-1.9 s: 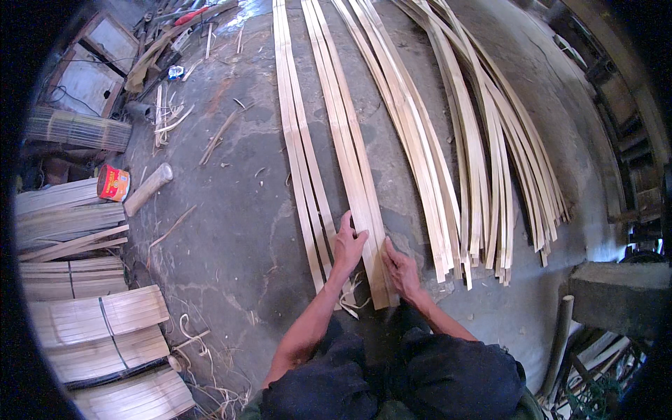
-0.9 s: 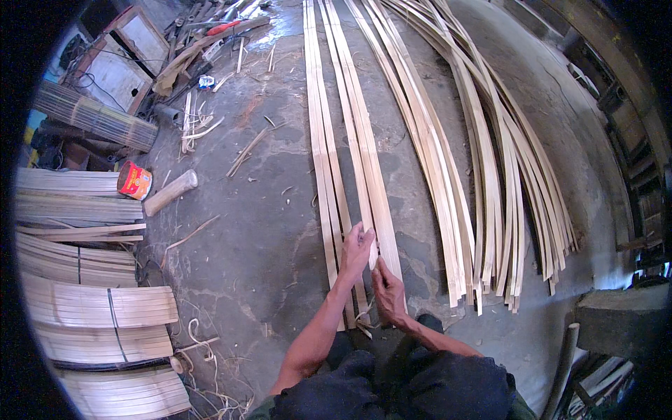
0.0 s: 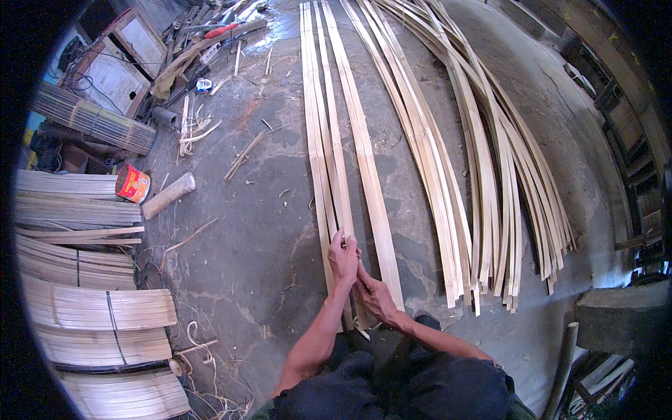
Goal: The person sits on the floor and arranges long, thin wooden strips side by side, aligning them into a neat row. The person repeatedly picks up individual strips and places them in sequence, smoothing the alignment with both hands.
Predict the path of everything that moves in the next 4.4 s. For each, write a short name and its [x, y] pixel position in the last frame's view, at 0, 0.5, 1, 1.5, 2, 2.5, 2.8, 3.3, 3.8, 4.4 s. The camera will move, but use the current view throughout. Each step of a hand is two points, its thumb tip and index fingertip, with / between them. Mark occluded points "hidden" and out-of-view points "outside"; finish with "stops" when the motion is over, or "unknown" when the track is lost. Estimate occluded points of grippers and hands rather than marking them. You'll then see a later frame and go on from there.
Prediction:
long pale bamboo strip: [338, 152] [307, 155] stops
long pale bamboo strip: hidden hidden hidden hidden hidden [427, 150] [421, 151] [376, 156] [379, 158] [387, 156]
left hand: [352, 239]/[343, 228] [320, 228]/[307, 217] [314, 241]/[304, 232] [320, 246]/[308, 236] [317, 247]/[305, 237] [392, 273]/[372, 244] [390, 271]/[370, 243] [388, 271]/[372, 243] stops
right hand: [358, 282]/[359, 258] [371, 292]/[369, 280] [369, 297]/[366, 289] [370, 298]/[366, 291] [414, 265]/[416, 254] [446, 259]/[453, 247] [433, 262]/[443, 247] [395, 271]/[402, 256] [398, 275]/[402, 260] [402, 284]/[411, 265]

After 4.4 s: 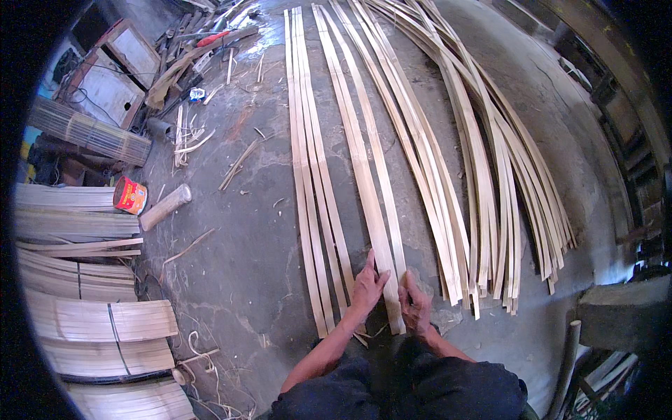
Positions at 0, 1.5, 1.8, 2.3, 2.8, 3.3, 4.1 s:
long pale bamboo strip: [379, 161] [347, 161] [346, 160] [354, 156] stops
long pale bamboo strip: hidden hidden hidden hidden [417, 151] [411, 148] [380, 152]
left hand: [388, 274]/[370, 254] [370, 247]/[355, 227] [377, 225]/[359, 201] [383, 221]/[369, 197] [396, 264]/[390, 239] unknown
right hand: [399, 289]/[408, 270] [376, 293]/[381, 270] [375, 296]/[380, 274] [379, 290]/[384, 267] [440, 260]/[448, 245] [430, 262]/[440, 245] [403, 274]/[413, 257]

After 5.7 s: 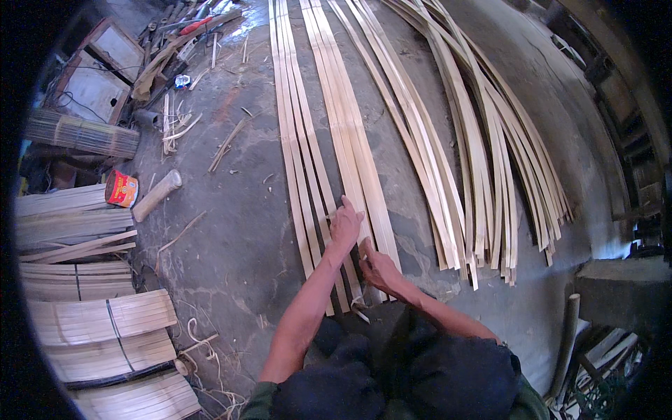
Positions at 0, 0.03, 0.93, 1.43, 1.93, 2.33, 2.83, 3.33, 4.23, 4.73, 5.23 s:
long pale bamboo strip: hidden hidden hidden [409, 124] [394, 118] [366, 124] [371, 122] [329, 128] stops
left hand: [362, 214]/[340, 197] [361, 214]/[340, 196] [364, 218]/[350, 194] [391, 231]/[380, 204] [396, 239]/[384, 213] [390, 237]/[381, 212] [389, 234]/[380, 212] [357, 203]/[339, 190] [349, 216]/[331, 200] [350, 217]/[331, 203] [359, 203]/[340, 180]
right hand: [361, 260]/[366, 239] [361, 260]/[365, 239] [373, 263]/[379, 240] [435, 230]/[443, 212] [422, 233]/[431, 215] [399, 247]/[404, 231] [403, 250]/[411, 230] [360, 247]/[364, 231] [354, 266]/[356, 239] [361, 267]/[363, 242] [364, 274]/[366, 249]

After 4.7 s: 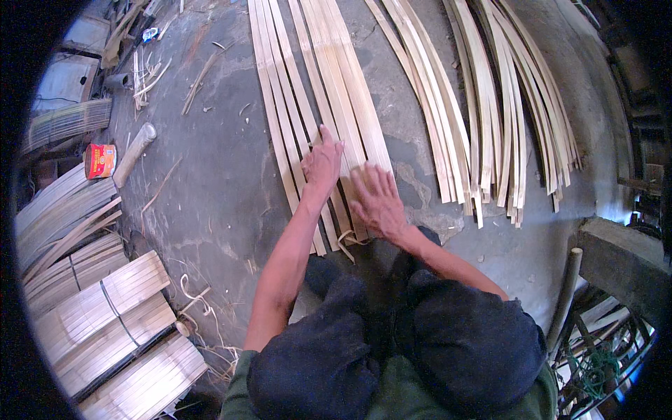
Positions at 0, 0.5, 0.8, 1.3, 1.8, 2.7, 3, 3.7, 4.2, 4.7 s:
long pale bamboo strip: [307, 49] [309, 50] [317, 41] stops
long pale bamboo strip: hidden hidden hidden hidden hidden hidden [416, 39] [418, 29] [413, 24] [370, 35]
left hand: [342, 143]/[320, 128] [352, 127]/[330, 102] [361, 120]/[340, 96] [359, 123]/[346, 98] [365, 141]/[354, 117] [387, 151]/[384, 123] [394, 156]/[392, 130] [400, 159]/[392, 129] [400, 160]/[392, 129] unknown
right hand: [356, 199]/[357, 171] [360, 206]/[361, 178] [366, 196]/[367, 169] [372, 194]/[376, 167] [390, 187]/[386, 165] [390, 185]/[394, 161] [435, 154]/[447, 137] [448, 147]/[455, 133] [435, 145]/[443, 137] [408, 158]/[415, 143]

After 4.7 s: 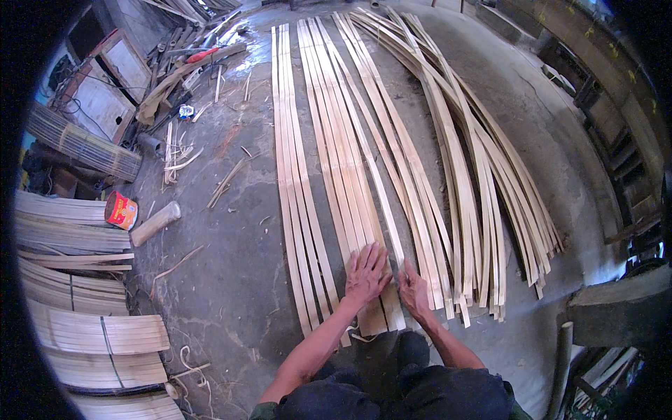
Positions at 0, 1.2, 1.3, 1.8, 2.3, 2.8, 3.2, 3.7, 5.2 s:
long pale bamboo strip: [372, 165] [383, 165] [378, 165] [370, 165] [367, 165] [367, 165] [368, 165] [369, 165] [329, 169]
right hand: [400, 274]/[406, 260] [406, 277]/[413, 262] [404, 275]/[409, 262] [400, 272]/[405, 258] [397, 279]/[401, 262] [396, 280]/[400, 261] [395, 280]/[401, 261] [398, 280]/[405, 259] [363, 279]/[367, 262]

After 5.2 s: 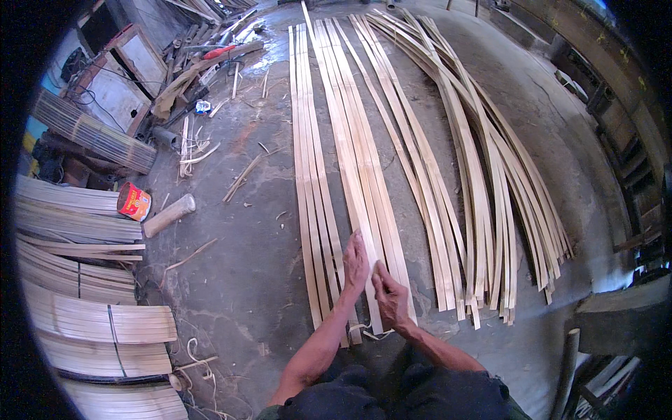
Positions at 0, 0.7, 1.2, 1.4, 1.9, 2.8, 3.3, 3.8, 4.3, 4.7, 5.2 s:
long pale bamboo strip: [345, 168] [348, 170] [331, 174] [331, 175] [329, 175] [338, 174] [340, 174] [337, 172] [338, 173] [331, 173] [325, 175]
left hand: [360, 239]/[358, 231] [360, 253]/[353, 249] [346, 251]/[342, 254] [344, 252]/[341, 256] [346, 258]/[343, 264] [355, 262]/[353, 268] [364, 263]/[351, 263] [361, 261]/[345, 250] [363, 260]/[345, 249] [357, 259]/[339, 248] [347, 257]/[332, 246]
right hand: [376, 277]/[381, 260] [375, 278]/[381, 263] [365, 290]/[371, 277] [367, 289]/[371, 277] [364, 293]/[369, 283] [372, 293]/[374, 279] [371, 293]/[376, 279] [372, 294]/[374, 275] [374, 290]/[373, 270] [429, 269]/[438, 252] [432, 272]/[437, 258]

